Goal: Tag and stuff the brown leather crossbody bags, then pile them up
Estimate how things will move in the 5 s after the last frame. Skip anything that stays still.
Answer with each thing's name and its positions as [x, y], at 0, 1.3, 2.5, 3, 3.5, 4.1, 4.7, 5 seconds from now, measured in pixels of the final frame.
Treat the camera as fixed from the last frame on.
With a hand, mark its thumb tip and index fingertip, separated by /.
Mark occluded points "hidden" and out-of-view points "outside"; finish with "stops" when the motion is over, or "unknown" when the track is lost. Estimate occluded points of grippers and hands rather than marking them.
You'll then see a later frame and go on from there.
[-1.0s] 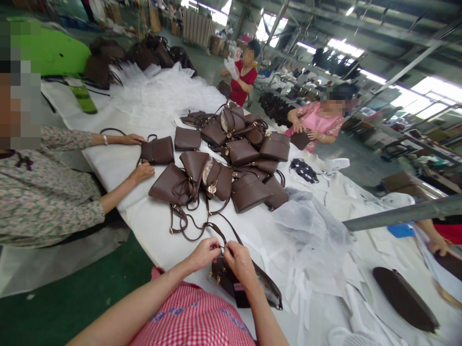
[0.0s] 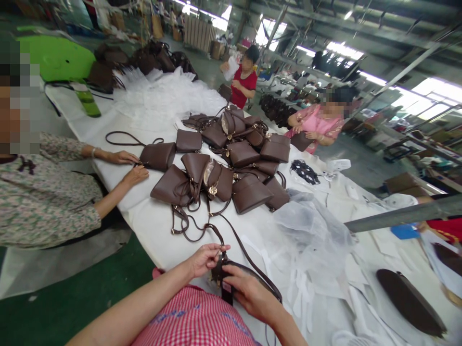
brown leather crossbody bag with black tag: [238, 282] [237, 281] [252, 284] [279, 302] [271, 294] [259, 284] stops
left hand: [222, 254]/[224, 250] [218, 246]/[219, 247] [255, 231]/[255, 232] [269, 238]/[266, 250] [276, 248]/[265, 248] [227, 194]/[225, 200] [269, 242]/[261, 242] [278, 236]/[274, 242]
right hand: [236, 289]/[220, 283] [225, 248]/[221, 251] [248, 288]/[245, 260] [378, 248]/[362, 226] outside/[372, 341] [289, 299]/[282, 301] [293, 265]/[289, 272] [270, 253]/[265, 253]

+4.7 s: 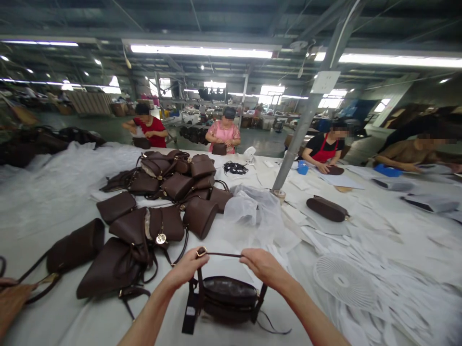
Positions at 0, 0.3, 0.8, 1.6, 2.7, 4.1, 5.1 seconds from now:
brown leather crossbody bag with black tag: [228, 299] [227, 298] [228, 295] [229, 293] [219, 294] [231, 292] [234, 287]
left hand: [212, 256]/[208, 261] [215, 245]/[218, 251] [192, 230]/[188, 240] [220, 245]/[218, 249] [226, 275]/[228, 261] [218, 259]/[211, 271] [217, 256]/[212, 268]
right hand: [240, 258]/[243, 266] [224, 263]/[222, 265] [250, 275]/[252, 286] [219, 242]/[217, 234] [217, 259]/[216, 255] [288, 306]/[285, 314] [273, 265]/[274, 272]

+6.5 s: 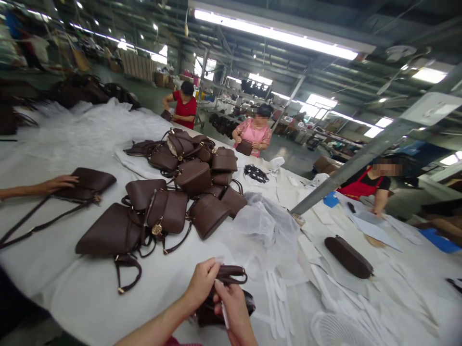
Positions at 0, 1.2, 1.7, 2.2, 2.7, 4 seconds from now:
brown leather crossbody bag with black tag: [225, 304] [216, 309] [220, 310] [227, 308] [220, 303] [223, 299]
white paper wrapping strip: [223, 306] [227, 293] [227, 298] [231, 283] [224, 269] [238, 281]
right hand: [218, 279]/[217, 285] [229, 285]/[233, 280] [233, 279]/[227, 284] [239, 262]/[237, 269] [220, 281]/[224, 267] [233, 285]/[236, 291]

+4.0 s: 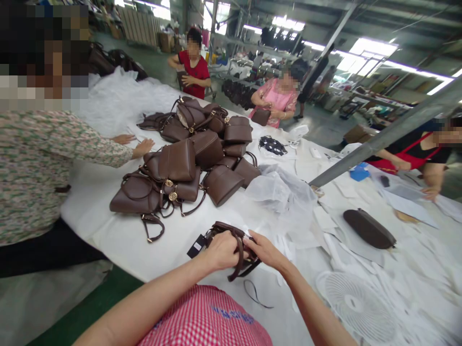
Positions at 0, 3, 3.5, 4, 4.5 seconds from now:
brown leather crossbody bag with black tag: [232, 250] [236, 244] [239, 240] [244, 241] [251, 242]
left hand: [244, 252]/[241, 254] [228, 252]/[227, 254] [235, 246]/[234, 242] [234, 235]/[234, 242] [255, 224]/[252, 229]
right hand: [242, 240]/[245, 245] [235, 245]/[230, 247] [226, 275]/[227, 269] [294, 246]/[292, 246] [264, 230]/[263, 228]

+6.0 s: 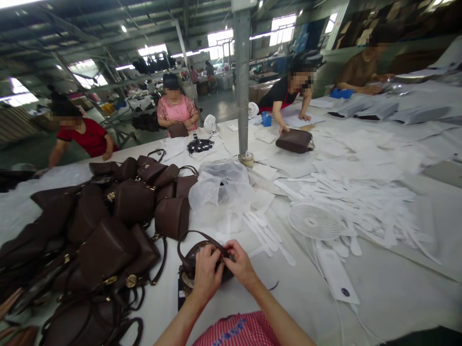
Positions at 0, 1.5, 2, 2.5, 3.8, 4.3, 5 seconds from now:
brown leather crossbody bag with black tag: [207, 264] [212, 278] [205, 289] [203, 289] [198, 297] [204, 293] [207, 289]
left hand: [221, 262]/[225, 252] [178, 276]/[182, 278] [186, 294]/[185, 290] [186, 305]/[191, 281] [187, 290]/[186, 283] [191, 298]/[191, 283] [194, 282]/[200, 287]
right hand: [226, 259]/[225, 250] [242, 271]/[237, 269] [195, 295]/[193, 286] [193, 288]/[194, 295] [194, 285]/[188, 276] [203, 283]/[200, 285] [204, 275]/[204, 279]

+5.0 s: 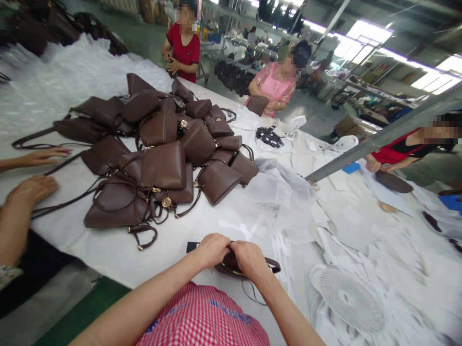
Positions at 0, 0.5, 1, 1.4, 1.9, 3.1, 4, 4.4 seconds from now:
right hand: [236, 249]/[233, 252] [248, 245]/[244, 246] [243, 252]/[240, 251] [244, 255]/[238, 251] [241, 246]/[240, 247] [230, 254]/[231, 243] [235, 247]/[228, 242] [237, 247]/[234, 233]

